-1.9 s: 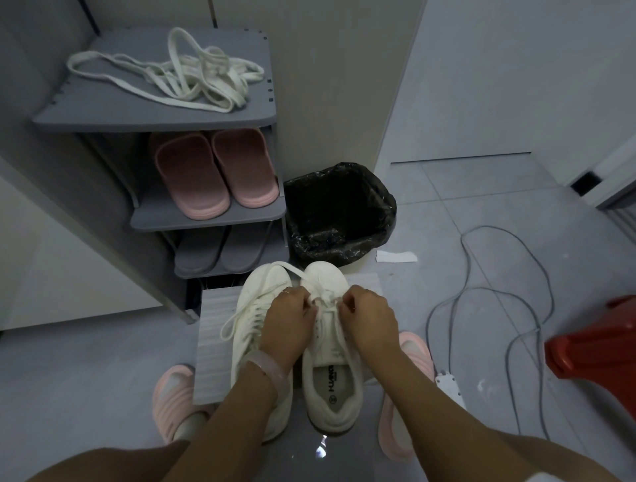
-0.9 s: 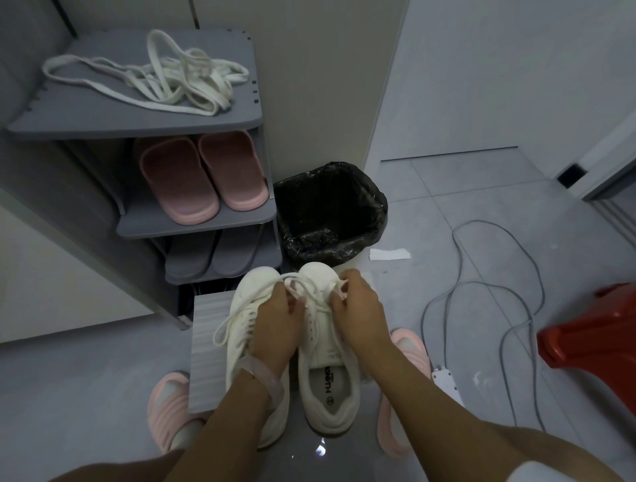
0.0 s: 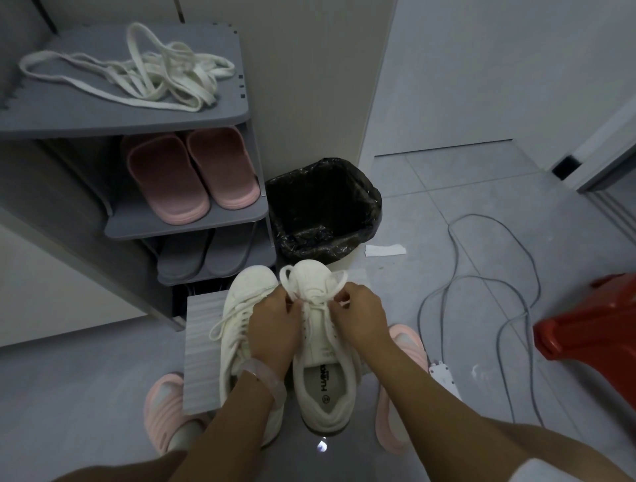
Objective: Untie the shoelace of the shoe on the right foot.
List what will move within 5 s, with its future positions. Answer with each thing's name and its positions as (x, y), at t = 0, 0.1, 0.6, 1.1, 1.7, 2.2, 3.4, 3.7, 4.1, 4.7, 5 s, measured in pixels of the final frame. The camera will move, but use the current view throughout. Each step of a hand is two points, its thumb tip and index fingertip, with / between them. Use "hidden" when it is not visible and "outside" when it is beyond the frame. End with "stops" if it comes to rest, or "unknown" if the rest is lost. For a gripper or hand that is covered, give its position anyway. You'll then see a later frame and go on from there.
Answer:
white shoelace: (314, 296) (314, 296) (317, 298) (314, 299) (318, 298) (316, 303) (314, 295) (316, 293) (308, 294) (334, 214) (319, 244)
left hand: (295, 295)/(296, 302) (293, 295)/(293, 305) (306, 289)/(299, 299) (295, 299)/(291, 310) (219, 252)/(221, 257) (292, 298)/(296, 290) (227, 280)/(226, 275) (307, 299)/(302, 287) (317, 319)/(315, 297) (317, 324)/(319, 304) (305, 299)/(300, 297)
right hand: (334, 296)/(336, 298) (333, 296)/(332, 299) (336, 303)/(336, 305) (337, 296)/(336, 303) (408, 239)/(402, 240) (334, 296)/(343, 309) (369, 266)/(371, 271) (338, 277)/(333, 272) (322, 284)/(321, 285) (362, 149)/(359, 148) (343, 205)/(338, 206)

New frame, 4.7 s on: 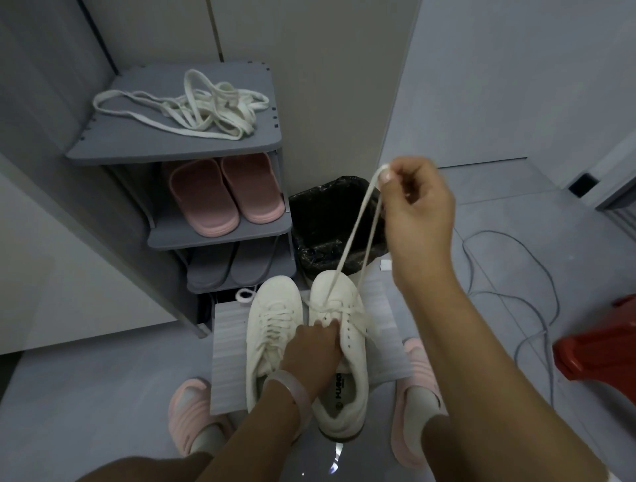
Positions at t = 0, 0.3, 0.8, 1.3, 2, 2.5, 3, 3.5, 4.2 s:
white shoelace: (358, 229) (342, 256) (355, 261) (360, 292) (347, 287) (383, 192) (382, 193) (469, 166) (338, 316)
left hand: (337, 331)/(338, 313) (326, 307)/(321, 306) (356, 316)/(369, 322) (371, 288)/(363, 301) (346, 322)/(342, 303) (347, 328)/(335, 339) (351, 335)/(338, 320) stops
right hand: (382, 172)/(380, 173) (364, 221)/(359, 222) (368, 250)/(354, 244) (346, 308)/(340, 306) (344, 291)/(340, 305) (379, 187)/(364, 188) (374, 188)/(366, 193) (464, 112)/(463, 118) (342, 319)/(351, 318)

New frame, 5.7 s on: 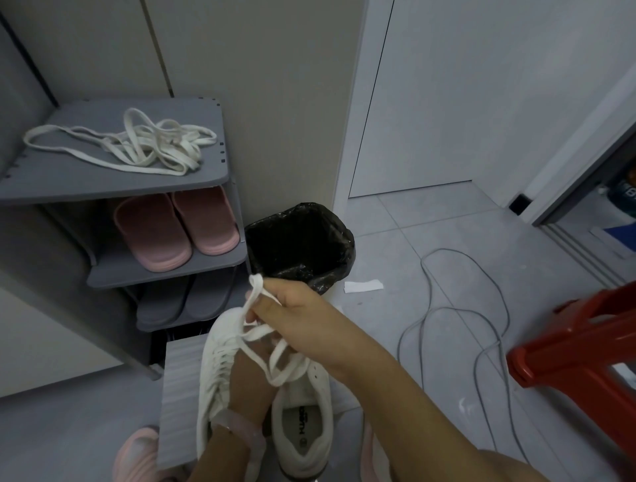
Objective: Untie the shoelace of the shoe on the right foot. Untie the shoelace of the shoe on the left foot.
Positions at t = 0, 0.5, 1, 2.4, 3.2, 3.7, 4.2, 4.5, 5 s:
white shoelace: (264, 338) (304, 335) (298, 346) (316, 288) (269, 325) (291, 326) (285, 365) (308, 287) (276, 281)
right hand: (243, 294)/(244, 323) (306, 335)/(302, 298) (301, 337)/(317, 335) (314, 228)/(328, 267) (283, 356)/(291, 361) (267, 297)/(273, 318) (253, 354)/(250, 363) (296, 263)/(291, 269) (306, 308)/(286, 314)

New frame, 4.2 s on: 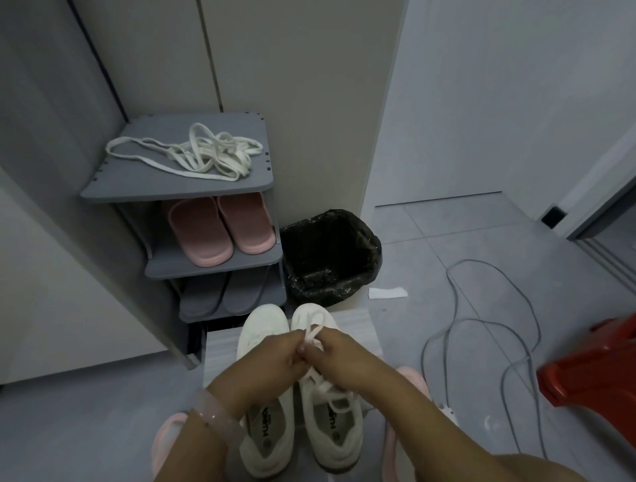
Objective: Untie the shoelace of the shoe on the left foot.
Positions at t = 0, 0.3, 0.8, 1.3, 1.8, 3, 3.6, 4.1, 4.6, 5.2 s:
white shoelace: (318, 358) (343, 287) (315, 278) stops
white shoelace: (261, 360) (261, 360) (261, 360) (260, 374) (261, 369) (264, 366) (263, 367) (262, 364) (262, 366) (262, 360)
left hand: (311, 351)/(311, 358) (270, 324)/(279, 304) (253, 339)/(260, 325) (244, 360)/(241, 361) (229, 352)/(235, 360) (247, 365)/(241, 371) (233, 363)/(230, 355) (235, 361)/(236, 364) (240, 372)/(235, 367) (233, 370)/(234, 361)
right hand: (292, 343)/(288, 351) (332, 263)/(327, 269) (339, 305)/(320, 310) (277, 375)/(276, 367) (284, 347)/(285, 356) (281, 364)/(284, 368) (298, 349)/(296, 352) (286, 356)/(288, 365) (283, 359)/(287, 369) (291, 350)/(291, 357)

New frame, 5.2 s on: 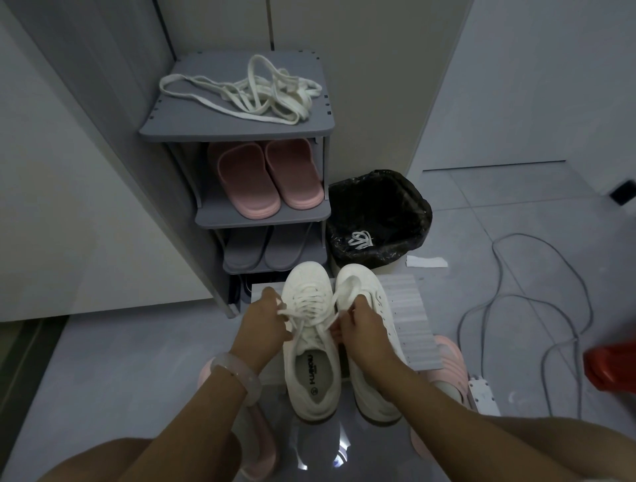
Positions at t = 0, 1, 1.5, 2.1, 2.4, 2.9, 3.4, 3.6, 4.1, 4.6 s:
white shoelace: (310, 314) (310, 301) (309, 313) stops
left hand: (281, 321)/(284, 312) (257, 277)/(257, 283) (285, 313)/(298, 307) (295, 308)/(298, 306) (298, 313)/(297, 315) (298, 308)/(293, 312) (290, 304)/(290, 312) (295, 313)/(294, 319) (293, 305)/(288, 311) (291, 309)/(290, 317)
right hand: (339, 307)/(338, 314) (345, 307)/(358, 309) (319, 311)/(320, 312) (322, 314)/(315, 306) (320, 310)/(323, 311) (323, 309)/(326, 313) (326, 304)/(327, 305) (321, 316)/(325, 319) (322, 311)/(325, 314) (323, 311)/(326, 315)

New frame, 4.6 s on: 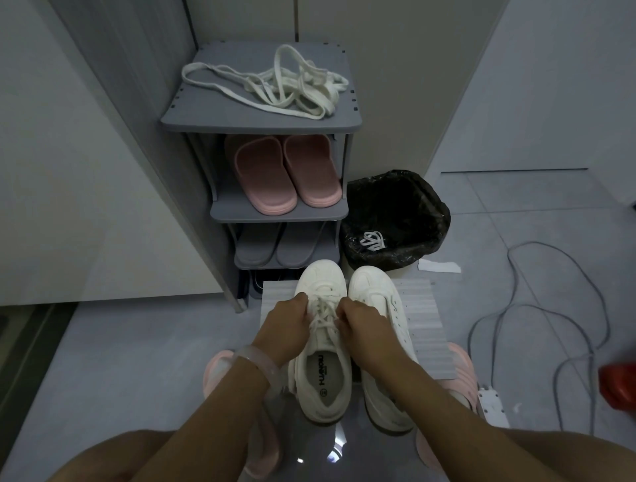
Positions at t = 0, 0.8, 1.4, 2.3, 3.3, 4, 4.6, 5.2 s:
white shoelace: (323, 313) (324, 311) (323, 311) (320, 312) (321, 307) (323, 306) (323, 306) (323, 300)
left hand: (304, 309)/(303, 319) (294, 294)/(293, 304) (294, 299)/(294, 304) (293, 301)/(292, 309) (308, 311)/(299, 319) (309, 312)/(299, 320) (291, 300)/(293, 306) (280, 293)/(283, 290)
right hand: (338, 314)/(341, 318) (352, 302)/(354, 308) (351, 304)/(352, 308) (350, 309)/(352, 320) (334, 318)/(339, 319) (342, 315)/(344, 322) (361, 299)/(359, 309) (371, 290)/(368, 302)

